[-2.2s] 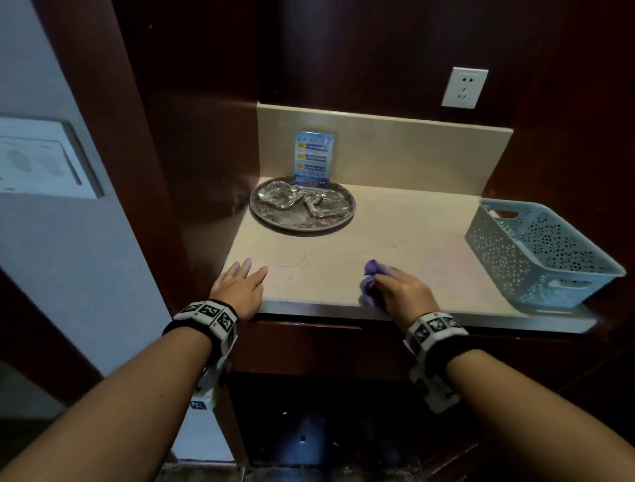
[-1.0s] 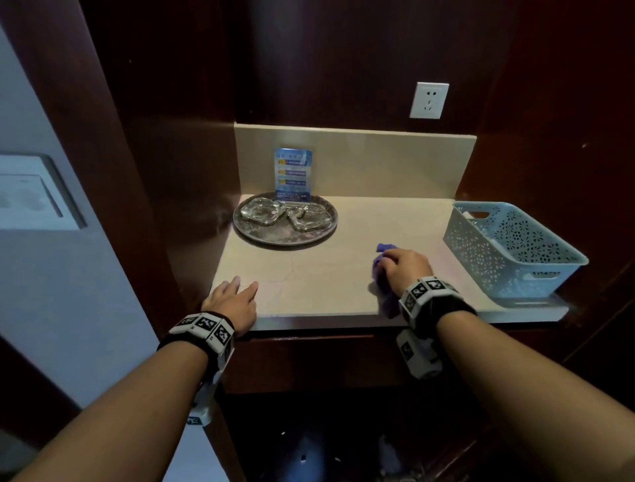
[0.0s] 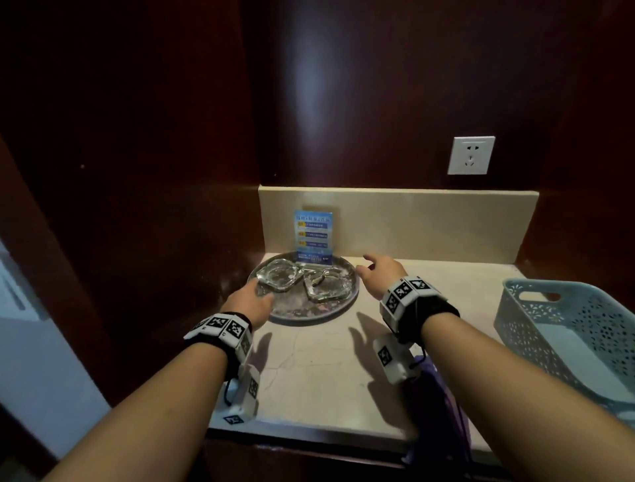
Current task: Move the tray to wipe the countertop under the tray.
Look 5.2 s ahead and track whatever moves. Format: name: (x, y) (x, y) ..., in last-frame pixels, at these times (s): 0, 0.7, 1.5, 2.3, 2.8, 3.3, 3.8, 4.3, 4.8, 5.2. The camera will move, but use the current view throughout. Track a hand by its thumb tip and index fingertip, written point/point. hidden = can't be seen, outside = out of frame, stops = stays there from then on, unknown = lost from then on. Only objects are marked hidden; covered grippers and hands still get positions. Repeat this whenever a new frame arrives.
purple rag: (437, 412) (437, 412) (437, 412) (437, 412) (437, 412) (437, 412) (437, 412) (437, 412) (397, 371) (341, 294)
round metal tray with glass ashtrays and sign: (305, 288) (305, 289) (314, 280) (406, 286) (404, 297) stops
left hand: (272, 295)/(265, 282) (267, 289)/(263, 284) (272, 294)/(266, 274) (360, 294)/(354, 273) (363, 301)/(359, 282) (355, 288)/(342, 270) (309, 322)/(294, 303) (281, 366)/(262, 357) (281, 367)/(266, 344) (279, 352)/(258, 327)
right hand: (358, 266)/(363, 254) (359, 295)/(365, 282) (363, 271)/(369, 257) (468, 288)/(458, 285) (463, 303)/(460, 302) (433, 281)/(434, 277) (387, 283)/(389, 282) (390, 342)/(405, 326) (395, 374)/(394, 383) (346, 284)/(342, 284)

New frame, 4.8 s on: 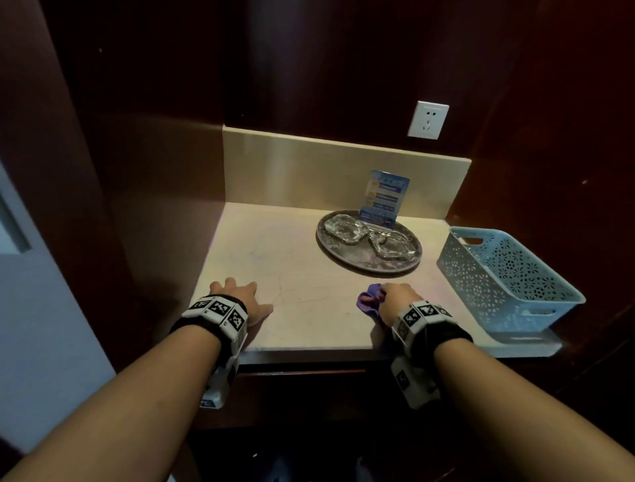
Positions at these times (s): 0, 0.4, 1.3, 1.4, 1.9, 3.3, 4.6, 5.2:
purple rag: (372, 301) (320, 239) (288, 220) (286, 218) (255, 248) (253, 266) (291, 278) (263, 317)
left hand: (272, 305)/(250, 287) (267, 292)/(239, 272) (263, 274)/(229, 256) (262, 274)/(229, 256) (263, 279)/(227, 264) (254, 309)/(223, 282) (252, 322)/(222, 299) (240, 329)/(223, 304)
right hand: (378, 300)/(379, 307) (330, 229)/(324, 229) (286, 213)/(286, 220) (284, 220)/(284, 217) (267, 251)/(259, 245) (270, 269)/(253, 263) (308, 279)/(292, 275) (278, 332)/(261, 324)

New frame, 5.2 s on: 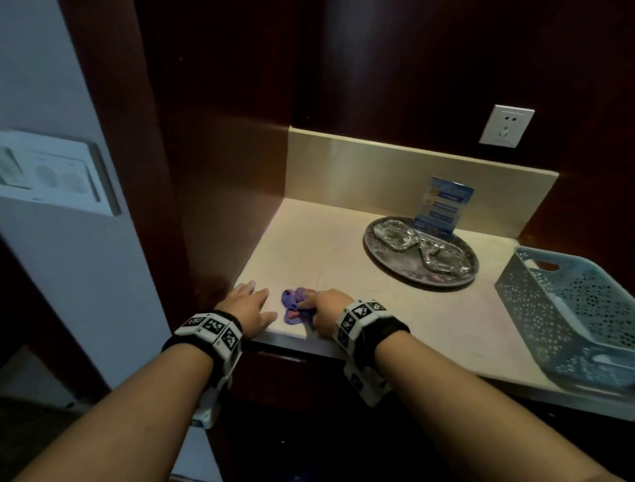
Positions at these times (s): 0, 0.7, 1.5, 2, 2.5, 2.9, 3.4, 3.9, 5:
purple rag: (297, 306) (312, 302) (319, 301) (327, 301) (315, 313) (360, 303) (352, 271) (337, 265) (320, 310)
left hand: (274, 313)/(264, 288) (269, 317)/(264, 295) (263, 314)/(263, 294) (263, 315)/(262, 295) (272, 317)/(267, 296) (299, 320)/(287, 316) (307, 310)/(289, 291) (304, 290)/(290, 266) (265, 323)/(260, 305)
right hand: (306, 322)/(293, 312) (323, 318)/(311, 307) (332, 321)/(319, 311) (349, 311)/(332, 301) (343, 318)/(323, 305) (383, 309)/(365, 295) (376, 272)/(358, 263) (356, 260)/(340, 255) (349, 315)/(326, 300)

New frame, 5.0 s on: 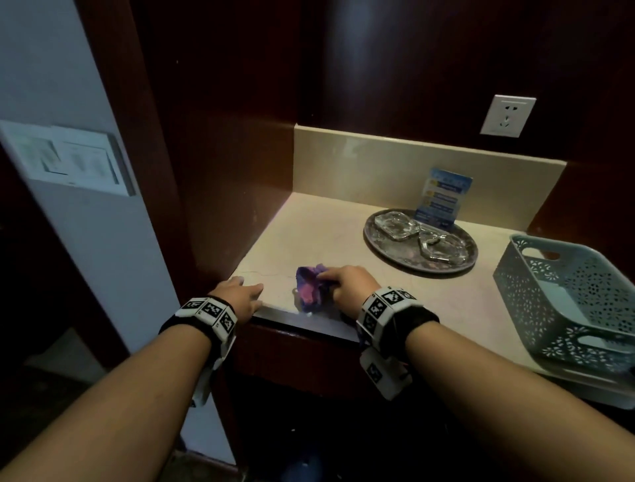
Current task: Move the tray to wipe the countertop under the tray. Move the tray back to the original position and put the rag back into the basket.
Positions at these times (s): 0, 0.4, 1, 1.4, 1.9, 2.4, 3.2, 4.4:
purple rag: (312, 289) (322, 281) (341, 293) stops
round metal tray with glass ashtrays and sign: (421, 241) (421, 241) (421, 241) (421, 241) (415, 243) (415, 244) (365, 219) (327, 227)
left hand: (261, 300)/(259, 285) (275, 288)/(267, 288) (344, 224)/(338, 210) (372, 216)/(362, 203) (375, 224)/(375, 209) (370, 228)/(378, 209) (317, 211)/(326, 191) (286, 221)/(280, 206)
right hand: (334, 291)/(315, 278) (337, 281)/(326, 273) (406, 226)/(406, 221) (459, 236)/(458, 231) (466, 247)/(478, 244) (468, 249)/(468, 249) (415, 217)/(409, 210) (375, 217)/(368, 214)

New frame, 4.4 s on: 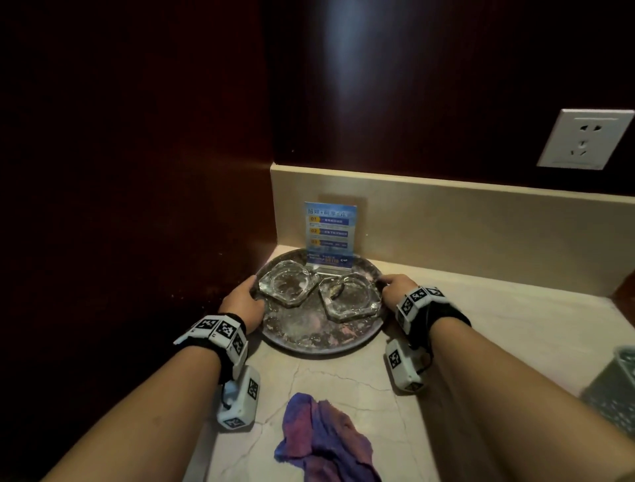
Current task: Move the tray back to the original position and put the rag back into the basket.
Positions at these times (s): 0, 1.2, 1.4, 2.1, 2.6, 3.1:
purple rag: (323, 441) (323, 441) (311, 426) outside outside outside
round metal tray with glass ashtrays and sign: (319, 302) (299, 305) stops
left hand: (261, 299)/(255, 275) (284, 354)/(283, 324) (277, 378)/(279, 346) (494, 322)/(472, 281) outside/(606, 287) (599, 264)/(553, 228)
right hand: (384, 290)/(374, 280) (303, 416)/(332, 377) (297, 478)/(313, 432) outside outside outside

